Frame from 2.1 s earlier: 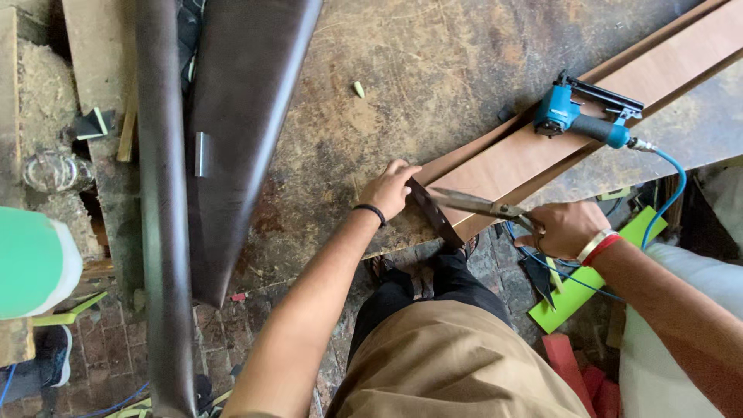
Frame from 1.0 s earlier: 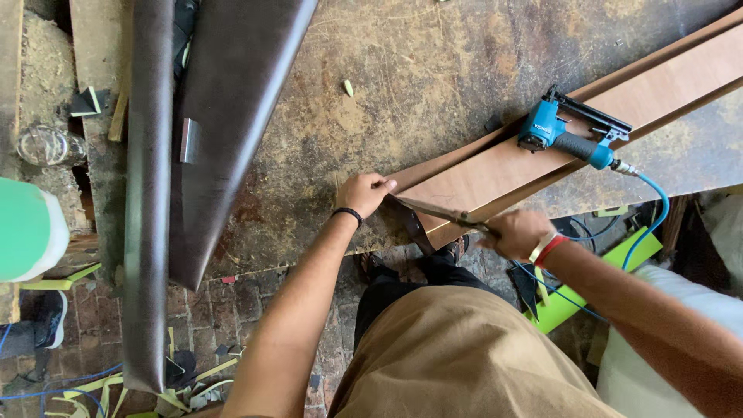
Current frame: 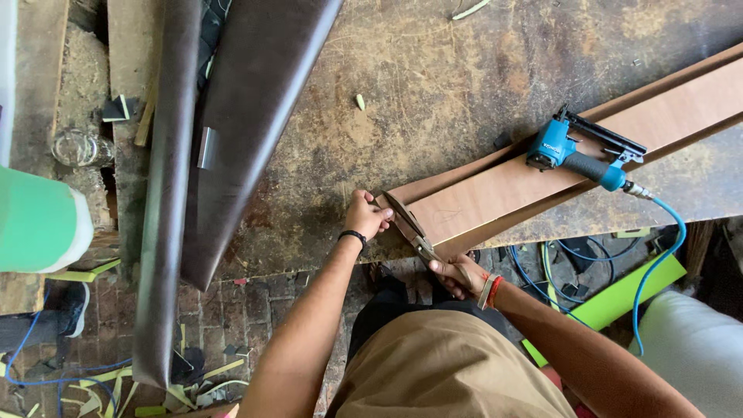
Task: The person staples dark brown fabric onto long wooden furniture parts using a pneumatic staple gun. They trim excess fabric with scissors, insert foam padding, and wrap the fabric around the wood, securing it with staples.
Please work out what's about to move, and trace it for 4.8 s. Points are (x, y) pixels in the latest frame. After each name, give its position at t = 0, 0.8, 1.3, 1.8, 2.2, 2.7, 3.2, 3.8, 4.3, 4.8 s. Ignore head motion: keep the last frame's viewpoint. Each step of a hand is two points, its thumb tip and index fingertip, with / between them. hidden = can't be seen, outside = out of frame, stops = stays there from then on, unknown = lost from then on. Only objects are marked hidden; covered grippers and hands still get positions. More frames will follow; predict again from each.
large metal scissors: (418, 238) (424, 233) (455, 232) (500, 239) (470, 213) (464, 211) (467, 253) (427, 276) (471, 253) (547, 250)
long wooden board with brown fabric: (592, 145) (598, 154) (604, 142) (572, 148) (553, 154) (548, 149) (550, 147) (555, 139) (595, 145) (551, 157)
small dark fabric scrap: hidden (335, 211) (303, 205) stops
left hand: (389, 210)/(372, 198) (358, 198)/(352, 190) (423, 232)/(404, 216) (418, 245)/(412, 247) (416, 244)/(414, 248) (415, 244)/(412, 247) (391, 244)/(388, 248) (392, 246)/(394, 252) (412, 230)/(393, 226) (356, 211)/(352, 215)
right hand: (433, 262)/(449, 280) (431, 258)/(447, 282) (461, 264)/(480, 281) (535, 252)/(559, 255) (506, 213)/(522, 212) (497, 214)/(517, 199) (511, 270)/(519, 273) (444, 305)/(458, 316) (484, 290)/(501, 308) (543, 286)/(550, 311)

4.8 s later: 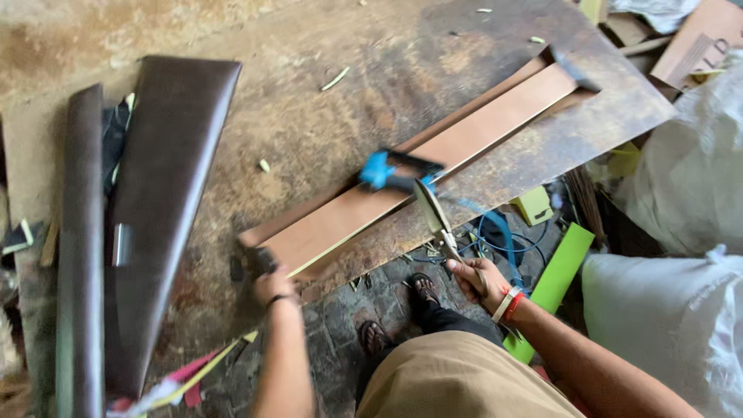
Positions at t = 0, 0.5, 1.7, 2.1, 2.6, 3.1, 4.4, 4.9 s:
large metal scissors: (442, 232) (536, 217) (586, 168) (577, 171) (576, 172) (610, 156) (527, 148) (523, 137)
blue pneumatic staple gun: (398, 174) (355, 203) (320, 214) stops
long wooden board with brown fabric: (424, 166) (375, 198) (406, 182) (408, 181) (405, 185) (406, 181) (416, 187) (422, 185)
left hand: (283, 260)/(282, 266) (374, 221)/(364, 210) (528, 156)/(527, 163) (528, 157)/(528, 165) (528, 161)/(526, 170) (522, 153)/(522, 159) (512, 128)/(502, 135) (514, 132)/(506, 137)
right hand: (450, 262)/(466, 282) (531, 246)/(534, 267) (588, 205)/(590, 226) (571, 208)/(585, 224) (571, 212)/(586, 227) (610, 190)/(619, 184) (501, 191)/(501, 208) (486, 172)/(486, 190)

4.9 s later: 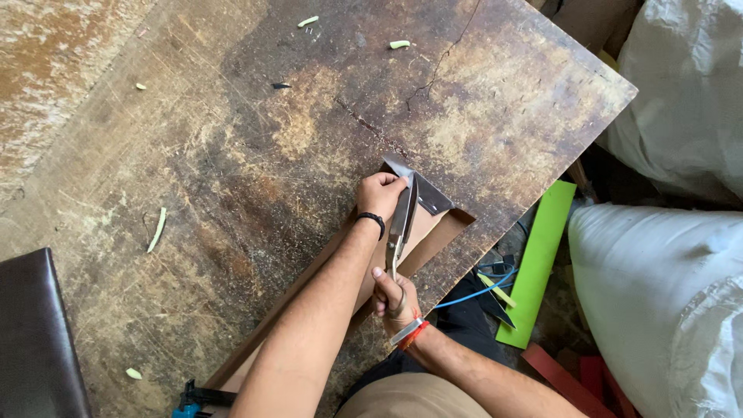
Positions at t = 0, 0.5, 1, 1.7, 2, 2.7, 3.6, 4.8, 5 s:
large metal scissors: (397, 238) (442, 221) (444, 189) (405, 204) (378, 226) (150, 306) (147, 315) stops
blue pneumatic staple gun: (200, 405) (200, 405) (200, 405) (200, 405) (200, 405) (200, 405) outside (469, 148) (469, 148)
long wooden board with brown fabric: (304, 319) (308, 312) (275, 344) (256, 337) (256, 337) (256, 337) (271, 336) (275, 352) (279, 369)
small dark fabric scrap: hidden hidden (384, 156) (369, 213) (345, 284) outside hidden (246, 332) (246, 332)
left hand: (407, 177)/(401, 182) (404, 178)/(400, 183) (394, 177)/(389, 181) (376, 216)/(376, 220) (337, 267)/(340, 270) outside (241, 399)/(242, 394) (359, 264)/(339, 248) (353, 244)/(356, 237)
right hand: (378, 270)/(385, 290) (467, 245)/(475, 267) (469, 193)/(482, 212) (432, 224)/(457, 224) (404, 247)/(433, 249) (162, 315)/(178, 307) (250, 397)/(227, 372) (399, 192)/(403, 166) (394, 197)/(401, 172)

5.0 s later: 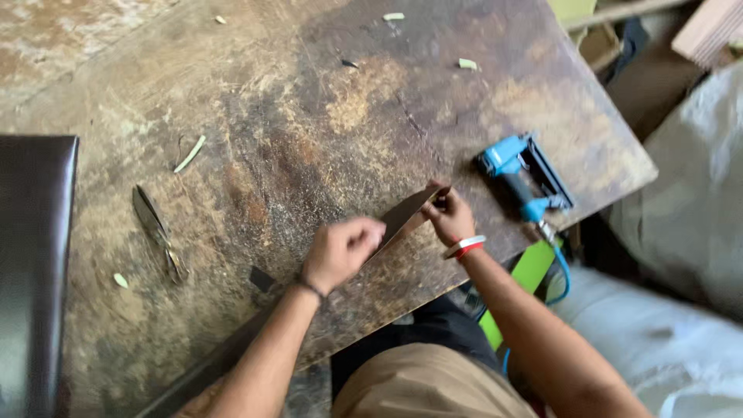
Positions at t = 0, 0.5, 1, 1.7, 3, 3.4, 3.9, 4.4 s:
blue pneumatic staple gun: (519, 176) (519, 176) (519, 176) (519, 176) (502, 188) (447, 205) (490, 176) (483, 172)
long wooden board with brown fabric: (273, 325) (357, 297) (356, 306) (358, 317) (305, 318) (300, 325) (285, 338) (252, 335)
left hand: (375, 232)/(378, 227) (448, 213)/(453, 223) (457, 225)/(449, 232) (453, 212)/(462, 197) (414, 198)/(405, 175) (398, 189)/(401, 177) (406, 199)/(388, 167) (243, 323)/(204, 339)
right hand: (421, 202)/(432, 181) (432, 237)/(464, 225) (443, 225)/(440, 233) (443, 231)/(437, 240) (483, 207)/(496, 189) (441, 221)/(455, 221) (480, 201)/(499, 170) (468, 200)/(481, 162)

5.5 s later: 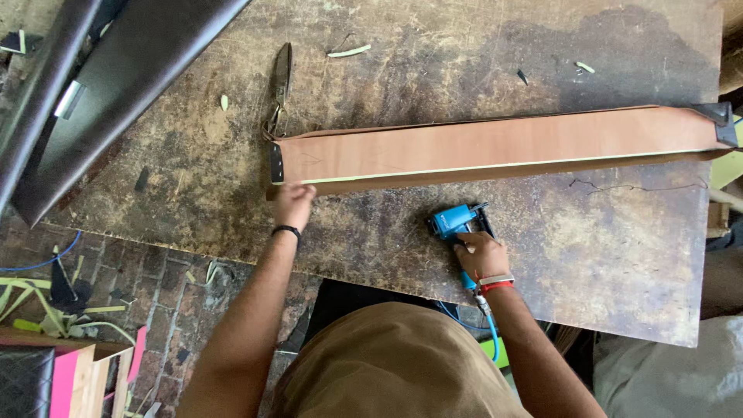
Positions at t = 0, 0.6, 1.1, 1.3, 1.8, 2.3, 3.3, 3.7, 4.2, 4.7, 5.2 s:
blue pneumatic staple gun: (463, 236) (466, 251) (466, 251) (466, 251) (466, 251) (466, 251) (467, 248) (377, 245) (320, 222) (308, 223) (426, 240)
long wooden board with brown fabric: (505, 145) (458, 166) (444, 177) (441, 178) (439, 185) (461, 177) (490, 186) (491, 180) (471, 180) (472, 180) (499, 182)
left hand: (315, 186)/(300, 180) (310, 179)/(299, 162) (313, 200)/(324, 189) (318, 206)/(333, 201) (327, 213)/(335, 200) (325, 200)/(330, 191) (329, 214)/(337, 192) (331, 211)/(338, 188) (327, 212)/(339, 190) (325, 213)/(340, 191) (327, 215)/(334, 193)
right hand: (458, 246)/(460, 233) (323, 211)/(325, 184) (315, 182)/(312, 177) (321, 190)/(314, 186) (326, 199)/(326, 194) (324, 189)/(319, 199) (449, 260)/(498, 245) (382, 264)/(398, 266) (333, 248)/(347, 252) (324, 251)/(342, 251) (437, 265)/(467, 242)

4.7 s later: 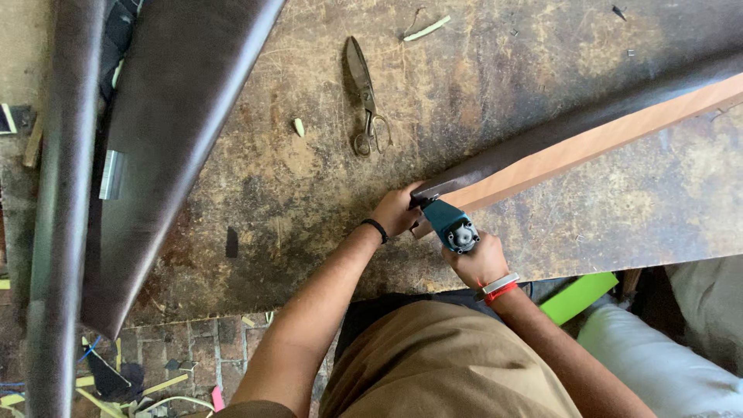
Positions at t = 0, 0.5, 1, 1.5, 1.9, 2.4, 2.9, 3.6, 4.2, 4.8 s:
blue pneumatic staple gun: (452, 228) (577, 207) (639, 221) stops
long wooden board with brown fabric: (598, 130) (626, 124) (644, 121) (631, 110) (582, 73) (560, 104) (463, 186) (461, 216) (458, 226) (447, 231)
left hand: (419, 210)/(427, 182) (422, 212)/(419, 186) (412, 224)/(407, 196) (356, 186)/(334, 176) (515, 178)/(499, 154) (476, 157)/(463, 127) (416, 227)/(408, 193) (552, 141)/(560, 135) (568, 158)/(554, 165) (541, 142)/(539, 136)
right hand: (446, 251)/(460, 245) (554, 229)/(578, 197) (638, 164)/(652, 118) (602, 113)/(606, 83) outside (638, 62)/(619, 63) (533, 176)/(561, 166) (553, 157)/(595, 130) (569, 162)/(560, 174) (537, 150)/(526, 148)

